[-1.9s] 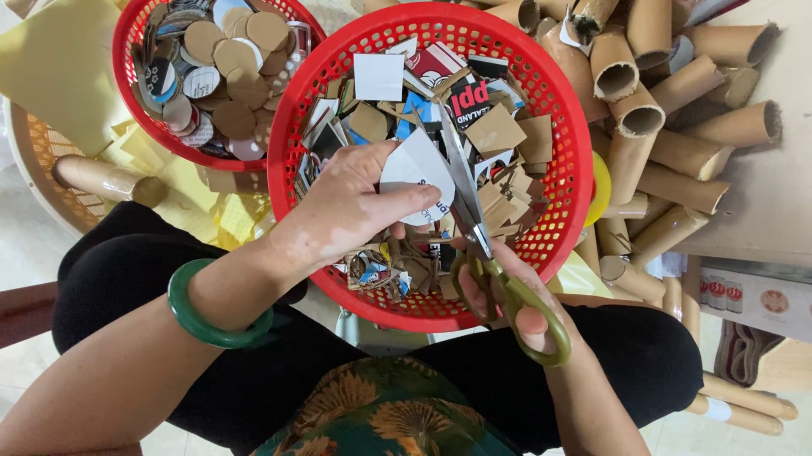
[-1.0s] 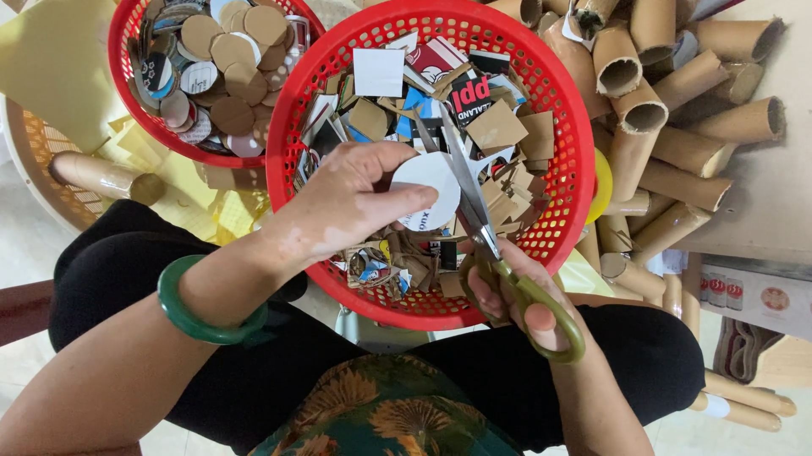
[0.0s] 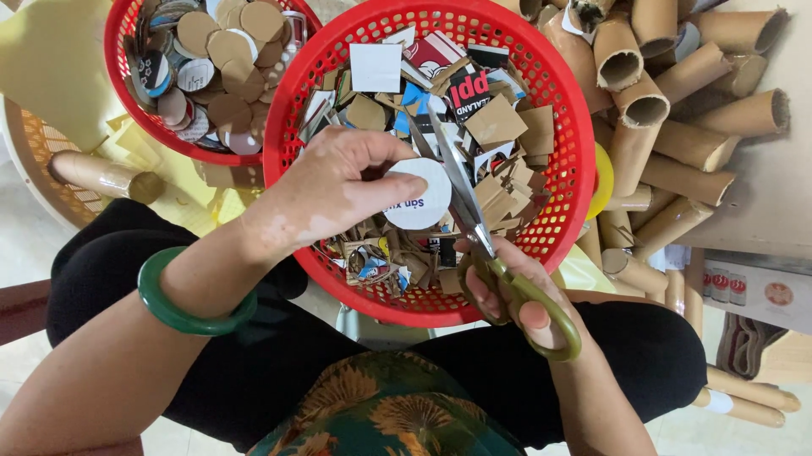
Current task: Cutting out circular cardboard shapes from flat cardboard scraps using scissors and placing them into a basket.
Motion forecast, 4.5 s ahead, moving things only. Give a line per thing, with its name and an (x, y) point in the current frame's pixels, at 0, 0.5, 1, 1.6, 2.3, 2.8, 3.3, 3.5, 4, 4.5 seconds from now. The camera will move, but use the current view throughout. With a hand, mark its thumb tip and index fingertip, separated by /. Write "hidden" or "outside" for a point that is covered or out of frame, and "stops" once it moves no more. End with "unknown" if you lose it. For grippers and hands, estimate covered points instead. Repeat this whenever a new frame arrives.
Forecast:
large scissors with olive-green handles: (481, 236) (480, 233) (517, 211) (512, 215) (528, 204) (529, 204) (538, 205) (536, 206) (514, 216) (490, 227)
handful of mixed cardboard scraps: hidden hidden hidden (398, 209) (430, 163) (420, 130) hidden hidden hidden hidden
brown cardboard piece: hidden hidden hidden hidden hidden hidden (435, 214) (441, 127) (402, 110) (432, 152)
left hand: (419, 191)/(428, 180) (421, 194)/(424, 187) (312, 94)/(292, 52) (377, 218)/(392, 199) (408, 176)/(409, 164) (391, 259)/(423, 208) (405, 213)/(416, 191) (417, 150)/(418, 113) (398, 99)/(396, 92) (423, 147)/(422, 123)
right hand: (522, 283)/(460, 248) (539, 306)/(455, 246) (574, 279)/(487, 220) (550, 279)/(485, 218) (567, 269)/(498, 206) (560, 268)/(502, 207) (568, 271)/(510, 209) (561, 270)/(508, 208) (532, 272)/(493, 215) (538, 310)/(468, 212)

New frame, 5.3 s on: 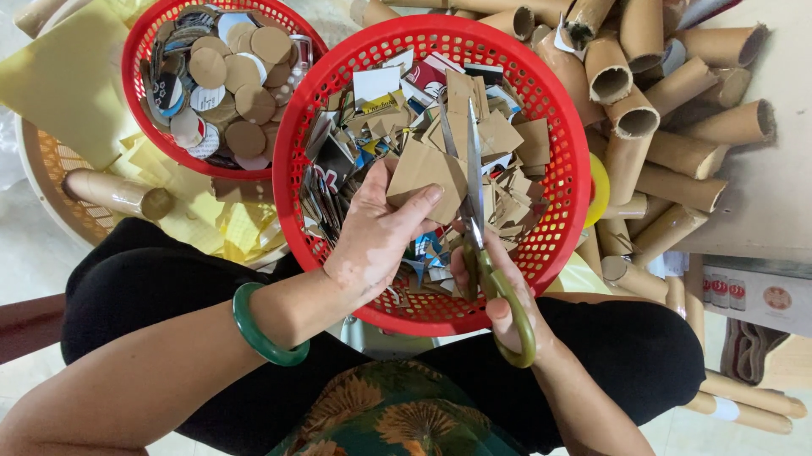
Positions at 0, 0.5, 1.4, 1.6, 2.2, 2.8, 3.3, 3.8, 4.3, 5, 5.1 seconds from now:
large scissors with olive-green handles: (476, 232) (480, 237) (479, 243) (480, 241) (476, 241) (472, 240) (466, 235) (472, 238) (469, 242) stops
brown cardboard piece: (428, 181) (430, 199) (425, 207) (423, 202) (420, 197) (415, 206) (412, 191) (419, 200) (420, 205) (417, 217) (416, 215)
left hand: (434, 191)/(424, 166) (439, 213)/(425, 184) (430, 216)/(434, 194) (424, 205)/(419, 178) (422, 192)/(417, 170) (423, 199)/(407, 182) (420, 188)/(418, 167) (435, 203)/(435, 190) (436, 216)/(436, 208) (432, 227)/(430, 201) (430, 227)/(432, 209)
right hand: (502, 314)/(457, 226) (521, 319)/(468, 225) (527, 326)/(459, 238) (519, 310)/(458, 247) (509, 296)/(453, 249) (524, 309)/(445, 249) (515, 314)/(444, 247) (539, 308)/(442, 248) (519, 315)/(453, 238) (518, 326)/(451, 240) (524, 308)/(448, 245)

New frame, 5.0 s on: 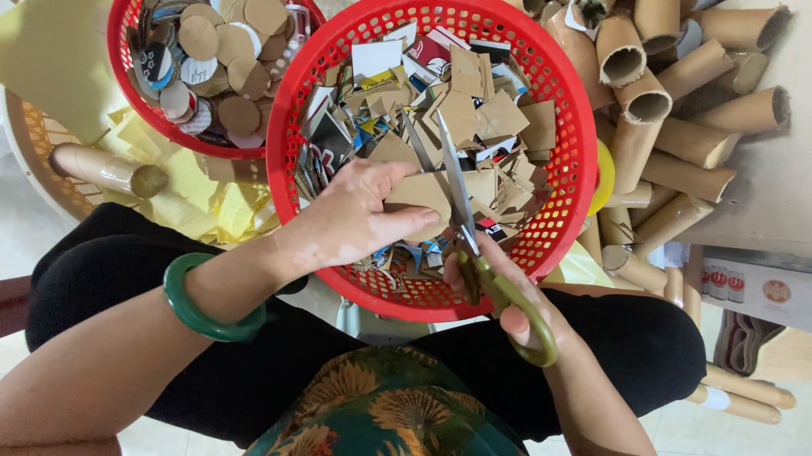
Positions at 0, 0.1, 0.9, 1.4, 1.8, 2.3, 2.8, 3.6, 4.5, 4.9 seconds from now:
large scissors with olive-green handles: (468, 237) (470, 235) (474, 234) (468, 234) (493, 222) (497, 215) (495, 218) (482, 223) stops
brown cardboard piece: (417, 205) (417, 204) (412, 199) (410, 208) (362, 143) hidden hidden hidden hidden hidden
brown cardboard piece: hidden hidden hidden hidden hidden hidden (401, 139) (421, 168) (429, 188) (412, 173)
left hand: (433, 217)/(432, 189) (432, 217)/(434, 197) (418, 204)/(427, 197) (415, 211)/(418, 201) (359, 135)/(359, 131) (395, 169)/(427, 156) (382, 129)/(375, 115) (417, 168)/(403, 128) (435, 189)/(434, 164) (416, 166)/(407, 145)
right hand: (522, 326)/(452, 230) (530, 307)/(449, 235) (526, 302)/(452, 251) (517, 291)/(449, 252) (555, 291)/(471, 234) (548, 283)/(474, 225) (532, 283)/(474, 224) (537, 297)/(461, 214) (540, 305)/(476, 218) (526, 306)/(457, 237)

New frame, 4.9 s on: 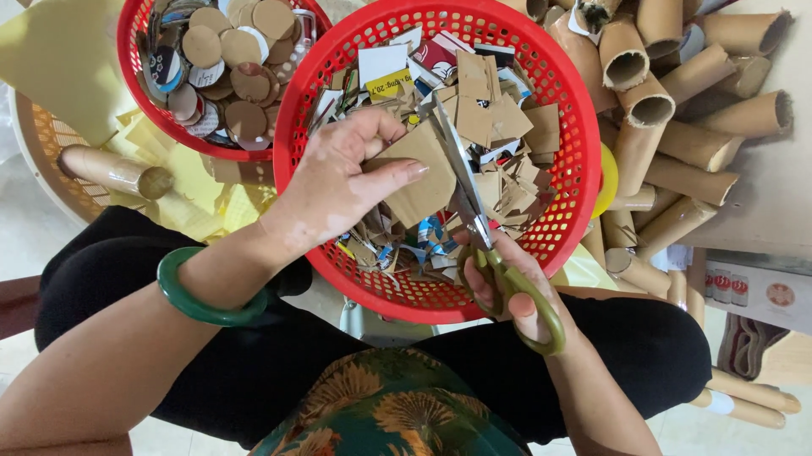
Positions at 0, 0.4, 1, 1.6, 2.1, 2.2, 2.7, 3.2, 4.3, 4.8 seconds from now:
large scissors with olive-green handles: (481, 228) (480, 230) (481, 226) (476, 231) (473, 235) (476, 233) (471, 229) (473, 229) (471, 231) (463, 235)
brown cardboard piece: (414, 175) (412, 184) (419, 174) (419, 189) (424, 198) (423, 195) (407, 172) (415, 182) (407, 185) (401, 202)
left hand: (418, 168)/(408, 147) (422, 171)/(408, 157) (429, 180)/(430, 161) (431, 201)/(410, 190) (434, 205)/(428, 196) (434, 202)/(432, 182) (419, 170)/(421, 155) (431, 193)/(431, 183) (413, 191)/(421, 185) (407, 204)/(415, 196)
right hand: (526, 307)/(458, 239) (531, 304)/(456, 241) (539, 300)/(452, 236) (531, 306)/(458, 234) (523, 319)/(455, 234) (531, 307)/(453, 233) (514, 306)/(452, 247) (528, 295)/(449, 244) (515, 293)/(454, 244) (519, 306)/(445, 250)

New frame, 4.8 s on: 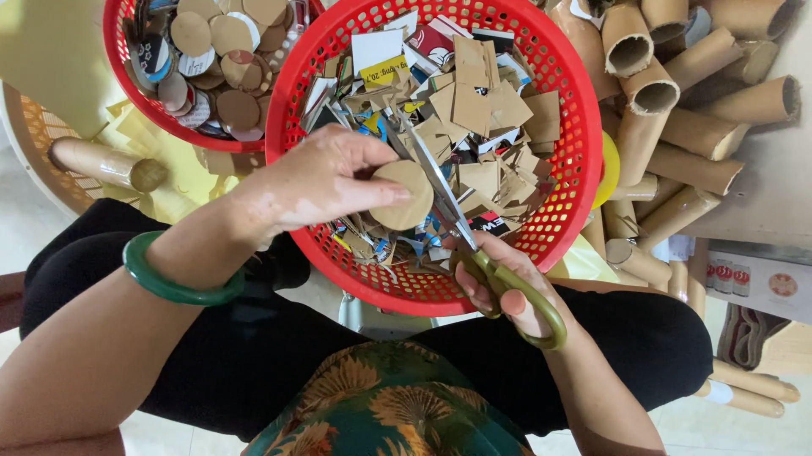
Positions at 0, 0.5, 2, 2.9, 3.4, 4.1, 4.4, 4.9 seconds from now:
large scissors with olive-green handles: (463, 229) (462, 234) (496, 201) (510, 206) (502, 205) (498, 203) (499, 202) (495, 208)
brown cardboard piece: hidden hidden hidden (418, 118) (402, 91) (411, 91) (427, 96) (441, 118)
left hand: (405, 198)/(414, 189) (408, 202)/(406, 193) (399, 155)/(430, 144) (396, 107)/(393, 107) (386, 75)/(389, 56) (382, 66)/(373, 61) (404, 81)/(393, 82) (409, 79)/(405, 83)
right hand: (519, 303)/(444, 244) (516, 297)/(439, 245) (533, 261)/(471, 208) (533, 269)/(483, 209) (525, 268)/(477, 209) (516, 265)/(476, 209) (519, 262)/(478, 206) (528, 276)/(476, 198)

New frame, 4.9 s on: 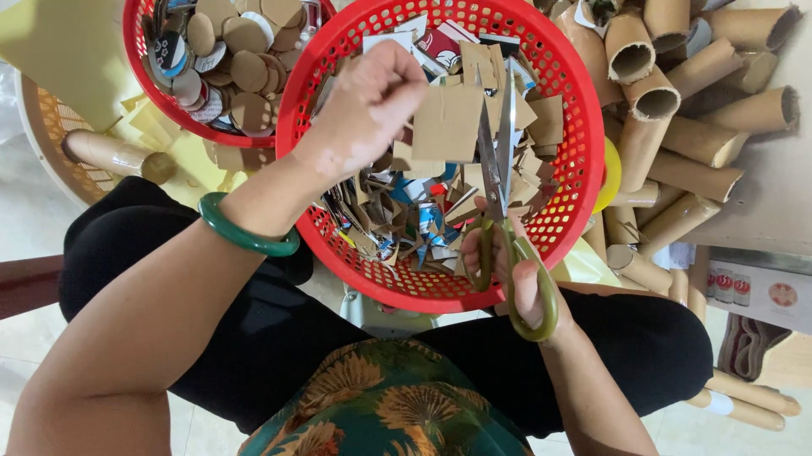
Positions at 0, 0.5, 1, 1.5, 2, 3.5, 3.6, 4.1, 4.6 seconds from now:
large scissors with olive-green handles: (497, 208) (491, 209) (491, 212) (489, 211) (493, 212) (475, 223) (474, 224) (478, 215) (482, 217)
brown cardboard piece: (447, 123) (445, 154) (438, 163) (437, 167) (439, 163) (424, 184) (422, 184) (429, 167) (423, 164)
left hand: (417, 85)/(413, 90) (437, 115)/(426, 113) (460, 181)/(457, 158) (447, 170)/(456, 153) (442, 167)/(442, 153) (428, 169)/(432, 162) (428, 172)/(429, 163) (437, 175)/(445, 165) (429, 168)/(444, 149)
right hand: (530, 270)/(479, 200) (522, 277)/(471, 205) (525, 291)/(472, 204) (537, 287)/(471, 216) (542, 288)/(471, 223) (532, 301)/(458, 221) (525, 293)/(461, 223) (527, 293)/(463, 220) (542, 286)/(459, 230)

